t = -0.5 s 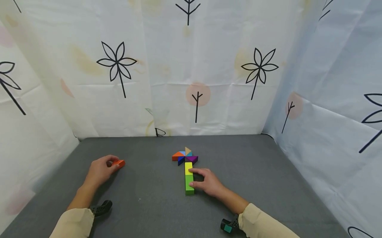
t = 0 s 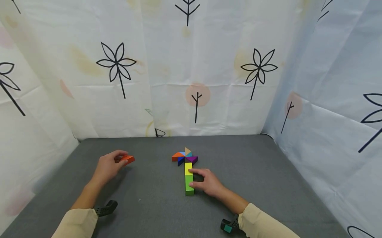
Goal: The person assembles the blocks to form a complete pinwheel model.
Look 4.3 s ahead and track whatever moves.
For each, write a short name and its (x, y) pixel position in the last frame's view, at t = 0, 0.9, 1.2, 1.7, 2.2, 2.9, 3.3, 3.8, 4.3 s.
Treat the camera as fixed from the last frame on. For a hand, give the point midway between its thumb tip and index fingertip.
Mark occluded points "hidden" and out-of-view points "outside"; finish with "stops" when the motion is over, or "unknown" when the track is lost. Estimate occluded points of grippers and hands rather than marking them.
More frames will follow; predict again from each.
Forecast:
red-orange triangular block: (130, 159) (156, 155) (168, 158) (175, 166) (175, 168) (180, 169) (183, 166) (182, 163) (182, 162)
left hand: (125, 159) (154, 155) (165, 158) (175, 166) (173, 170) (181, 172) (184, 170) stops

